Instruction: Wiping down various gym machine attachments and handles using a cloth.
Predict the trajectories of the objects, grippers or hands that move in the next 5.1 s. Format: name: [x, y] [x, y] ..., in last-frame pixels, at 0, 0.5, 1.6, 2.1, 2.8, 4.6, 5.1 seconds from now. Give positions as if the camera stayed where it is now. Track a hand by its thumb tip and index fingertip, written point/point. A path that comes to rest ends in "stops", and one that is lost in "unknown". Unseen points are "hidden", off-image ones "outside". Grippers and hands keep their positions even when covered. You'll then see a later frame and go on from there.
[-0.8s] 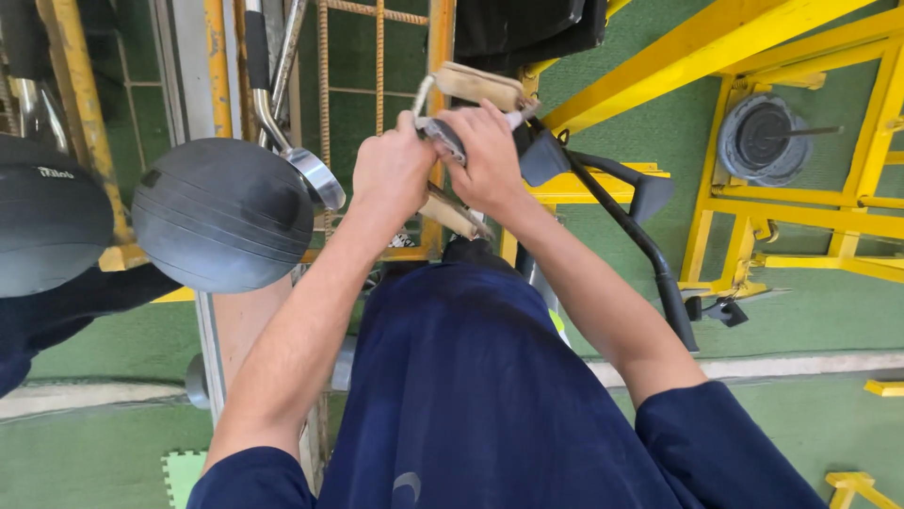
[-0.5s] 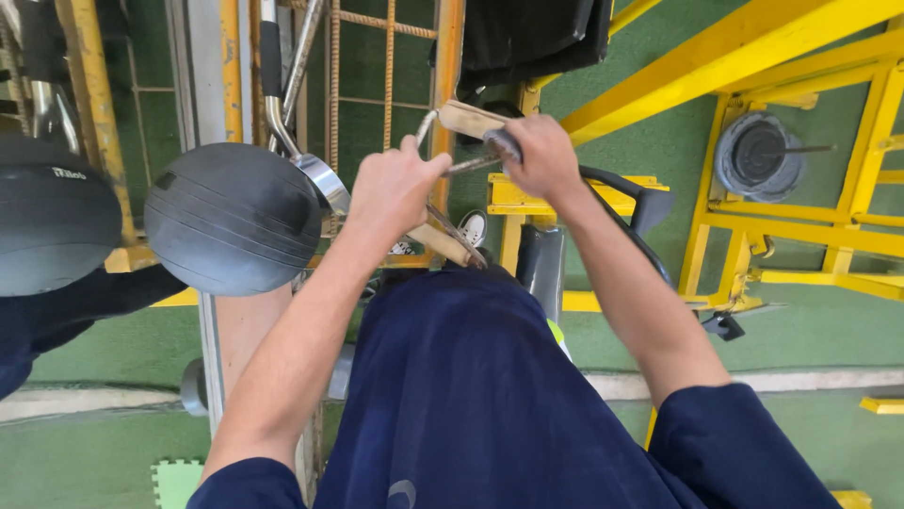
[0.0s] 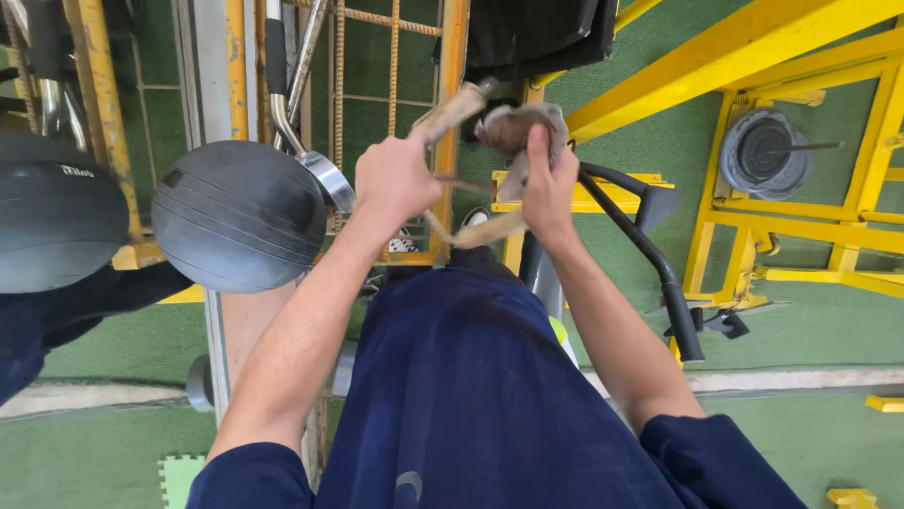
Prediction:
metal double-D row handle with tan grips: [459, 173] [489, 101] [498, 101] [479, 72] [492, 31] hidden hidden
grey cleaning cloth: [520, 134] [503, 138] [540, 165] [482, 171] outside hidden hidden
left hand: [434, 181]/[420, 153] [449, 154]/[461, 180] [463, 162]/[463, 191] [443, 131]/[447, 161] [425, 16]/[428, 93] outside outside
right hand: [541, 134]/[524, 138] [470, 179]/[477, 143] [530, 174]/[531, 157] [473, 190]/[470, 150] outside unknown

